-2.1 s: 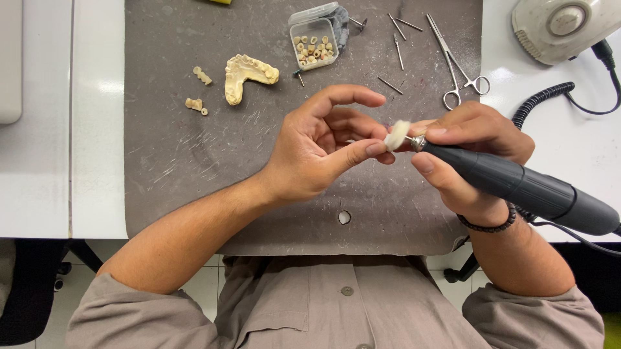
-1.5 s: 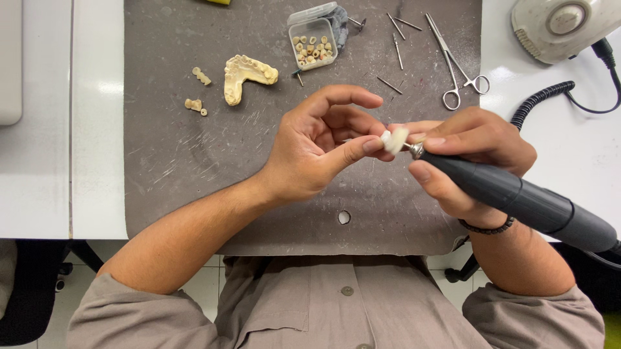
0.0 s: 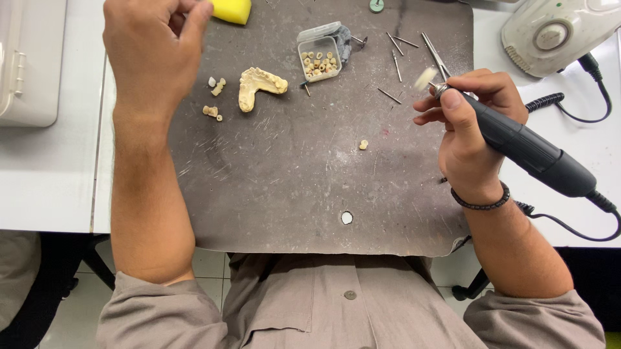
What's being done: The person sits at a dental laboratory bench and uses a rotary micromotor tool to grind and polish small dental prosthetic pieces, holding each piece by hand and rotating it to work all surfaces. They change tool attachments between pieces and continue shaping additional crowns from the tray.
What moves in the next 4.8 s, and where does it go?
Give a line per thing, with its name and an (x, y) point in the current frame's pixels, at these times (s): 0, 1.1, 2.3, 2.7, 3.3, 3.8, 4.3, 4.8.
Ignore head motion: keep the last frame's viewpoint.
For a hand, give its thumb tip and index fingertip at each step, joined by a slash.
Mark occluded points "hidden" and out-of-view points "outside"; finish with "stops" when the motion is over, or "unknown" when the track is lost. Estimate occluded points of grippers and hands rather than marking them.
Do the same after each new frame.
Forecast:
dark gray micromotor handpiece: (519, 142) (348, 122) (440, 53) (426, 57) (403, 77) (411, 165) (423, 198) (422, 201)
white polishing wheel on mandrel: (425, 80) (321, 148) outside outside (368, 42) hidden hidden hidden
left hand: (208, 10)/(199, 16) (369, 137)/(367, 98) (513, 62)/(466, 90) (500, 36)/(491, 45) (373, 47)/(386, 37) (318, 198)/(316, 210) (326, 241)/(326, 256) (340, 246)/(325, 251)
right hand: (452, 95)/(453, 90) (370, 146)/(389, 145) (394, 100)/(409, 109) (451, 52)/(406, 97) (401, 77)/(408, 112) (410, 191)/(433, 180) (422, 230)/(455, 207) (424, 231)/(456, 204)

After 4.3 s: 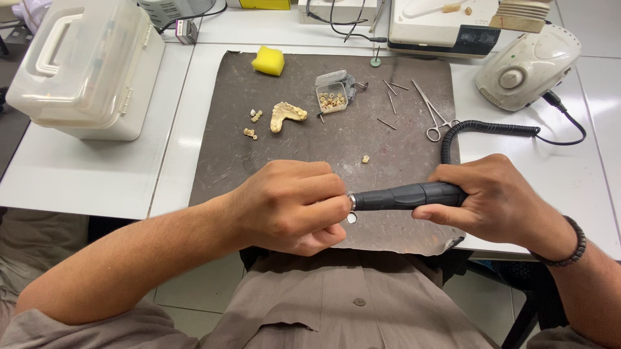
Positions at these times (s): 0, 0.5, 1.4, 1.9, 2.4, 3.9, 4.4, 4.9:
dark gray micromotor handpiece: (412, 196) (414, 202) (537, 154) (487, 172) (475, 174) (445, 170) (436, 169) (430, 165)
white polishing wheel on mandrel: hidden hidden (236, 137) hidden hidden (269, 147) stops
dark grinding disc on mandrel: (365, 86) (365, 86) (365, 86) (365, 86) hidden (435, 106) (426, 93) (417, 102)
left hand: (328, 212)/(326, 214) (339, 220)/(327, 216) (231, 139)/(224, 142) (312, 119)/(312, 111) (369, 82)/(380, 76) (428, 127)/(441, 98) (430, 141)/(424, 84) (437, 165)/(424, 94)
right hand: (412, 221)/(441, 204) (415, 225)/(443, 205) (517, 159)/(542, 180) (475, 175)/(496, 189) (460, 180)/(487, 183) (453, 183)/(439, 194) (445, 180)/(425, 190) (442, 180)/(414, 192)

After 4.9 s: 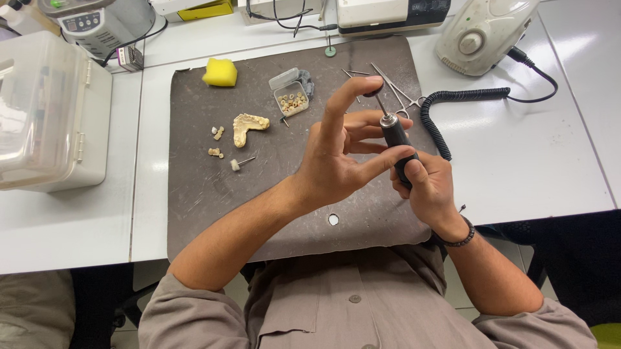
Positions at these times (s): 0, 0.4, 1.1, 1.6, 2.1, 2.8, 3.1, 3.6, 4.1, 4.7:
dark gray micromotor handpiece: (401, 152) (392, 154) (388, 155) (383, 140) (424, 102) (386, 137) (384, 152) (387, 155) stops
dark grinding disc on mandrel: (374, 90) (368, 98) (363, 107) (355, 89) (377, 52) (358, 145) (371, 168) (381, 170) (384, 157) (386, 164)
small ivory dental bridge: (337, 156) (337, 156) (337, 156) (337, 156) (337, 156) (334, 136) (343, 149) (345, 156) stops
left hand: (405, 154)/(374, 85) (394, 157)/(369, 92) (393, 154)/(368, 98) (393, 155)/(399, 135) (348, 175)/(354, 150) (327, 140)/(332, 130) (331, 155)/(331, 130) (333, 158)/(337, 143) (334, 157)/(332, 139) (335, 157)/(333, 139)
right hand: (417, 164)/(395, 178) (408, 166)/(391, 185) (404, 169)/(387, 187) (403, 160)/(387, 167) (412, 117)/(425, 95) (351, 143)/(354, 126) (347, 154)/(348, 134) (350, 159)/(350, 142) (350, 158)/(350, 142) (352, 159)/(352, 147)

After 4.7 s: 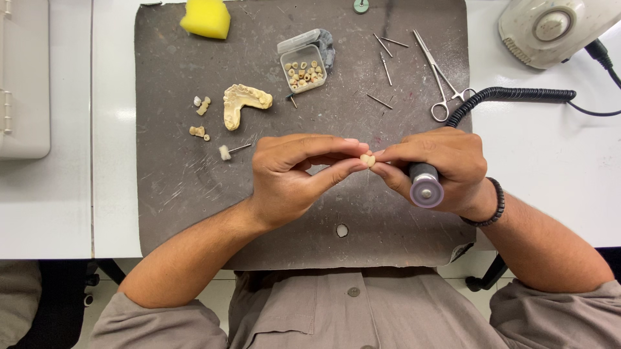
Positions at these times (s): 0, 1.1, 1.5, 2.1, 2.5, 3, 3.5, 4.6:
dark gray micromotor handpiece: (424, 170) (444, 146) (453, 147) (449, 150) stops
dark grinding disc on mandrel: (427, 193) (391, 158) (380, 172) (377, 175) stops
small ivory dental bridge: (368, 160) (372, 160) (373, 172) (370, 173) stops
left hand: (357, 167)/(359, 145) (366, 168)/(362, 148) (362, 177)/(362, 162) (362, 180)/(362, 165) (360, 180)/(363, 165) (360, 181)/(364, 166) stops
right hand: (374, 165)/(379, 153) (370, 182)/(416, 154) (362, 188)/(426, 169) (361, 193)/(427, 175) (362, 193)/(428, 175) (362, 195)/(426, 177) stops

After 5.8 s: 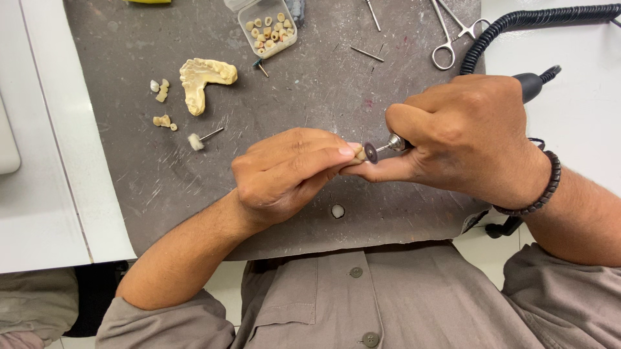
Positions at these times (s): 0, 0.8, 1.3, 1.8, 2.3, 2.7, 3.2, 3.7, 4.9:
dark gray micromotor handpiece: (461, 113) (462, 115) (463, 116) (462, 117) (463, 119) (463, 118) (453, 133) (451, 141) (452, 129)
dark grinding disc on mandrel: (371, 153) (373, 155) (372, 156) (372, 156) (373, 161) (372, 159) (406, 179) (427, 183) (418, 152)
small ivory dental bridge: (359, 153) (360, 155) (360, 157) (360, 157) (359, 156) (359, 158) (357, 153) (357, 147) (361, 135)
left hand: (352, 161)/(350, 145) (351, 162)/(350, 147) (352, 166)/(351, 149) (351, 165)/(350, 151) (353, 163)/(349, 148) (353, 168)/(351, 153) (340, 160)/(331, 141) (339, 156)/(335, 128) (356, 149)/(353, 127)
right hand: (360, 176)/(435, 145) (361, 179)/(436, 148) (360, 178)/(436, 147) (361, 179)/(437, 148) (361, 180)/(433, 147) (362, 184)/(432, 149) (364, 172)/(435, 153) (375, 149)/(372, 124) (371, 152)/(397, 123)

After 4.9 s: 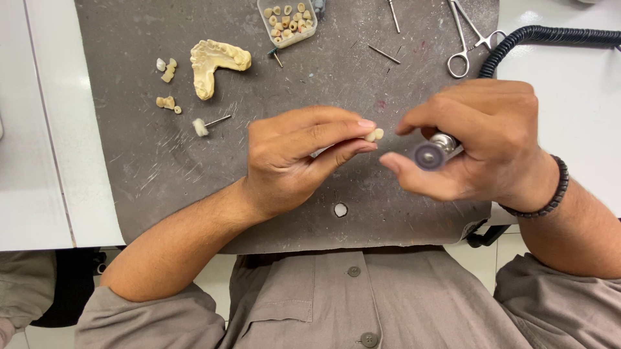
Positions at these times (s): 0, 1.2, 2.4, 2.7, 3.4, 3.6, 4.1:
dark gray micromotor handpiece: (466, 136) (475, 120) (476, 123) stops
dark grinding disc on mandrel: (429, 156) (390, 150) (389, 153) (389, 153) (388, 156) stops
small ivory dental bridge: (375, 135) (377, 148) stops
left hand: (368, 148)/(369, 126) (370, 161)/(376, 142) stops
right hand: (381, 152)/(410, 126) (374, 176)/(450, 149) (374, 177)/(448, 152) (374, 176)/(449, 151) (373, 175)/(450, 154) (373, 176)/(451, 153) (376, 170)/(445, 148)

